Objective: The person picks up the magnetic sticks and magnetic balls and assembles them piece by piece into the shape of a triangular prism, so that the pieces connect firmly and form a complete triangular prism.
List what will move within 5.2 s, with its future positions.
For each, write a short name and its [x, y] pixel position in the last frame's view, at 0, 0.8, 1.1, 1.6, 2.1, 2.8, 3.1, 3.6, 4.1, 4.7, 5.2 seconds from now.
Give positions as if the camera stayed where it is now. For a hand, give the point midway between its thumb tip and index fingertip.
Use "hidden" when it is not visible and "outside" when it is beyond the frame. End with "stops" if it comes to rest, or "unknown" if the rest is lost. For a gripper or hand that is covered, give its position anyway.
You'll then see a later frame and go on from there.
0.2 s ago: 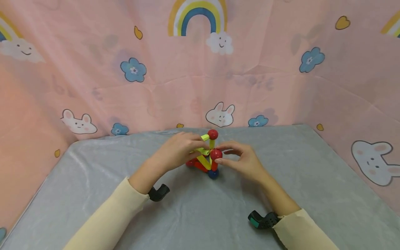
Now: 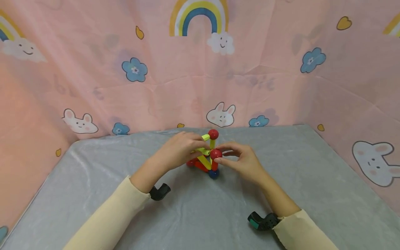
magnetic stick-and-ball prism structure: [206, 156] [204, 154] [199, 157] [195, 164] [196, 164] [198, 164] [198, 164] [198, 163] [194, 163] [203, 150] hidden
red magnetic stick: hidden hidden [163, 157] [163, 156] [190, 158] [198, 158] [199, 158] [201, 162] [194, 162] [204, 147] hidden
yellow-green magnetic stick: [204, 151] [202, 149] [194, 151] [185, 154] [185, 152] [187, 150] [187, 150] [187, 150] [186, 151] [197, 138] hidden
left hand: [211, 154] [196, 148] [172, 157] [170, 157] [197, 160] [205, 160] [205, 160] [208, 164] [195, 159] [199, 146] unknown
right hand: [221, 154] [218, 156] [205, 163] [213, 156] [213, 154] [214, 156] [214, 156] [214, 155] [212, 161] [219, 149] unknown

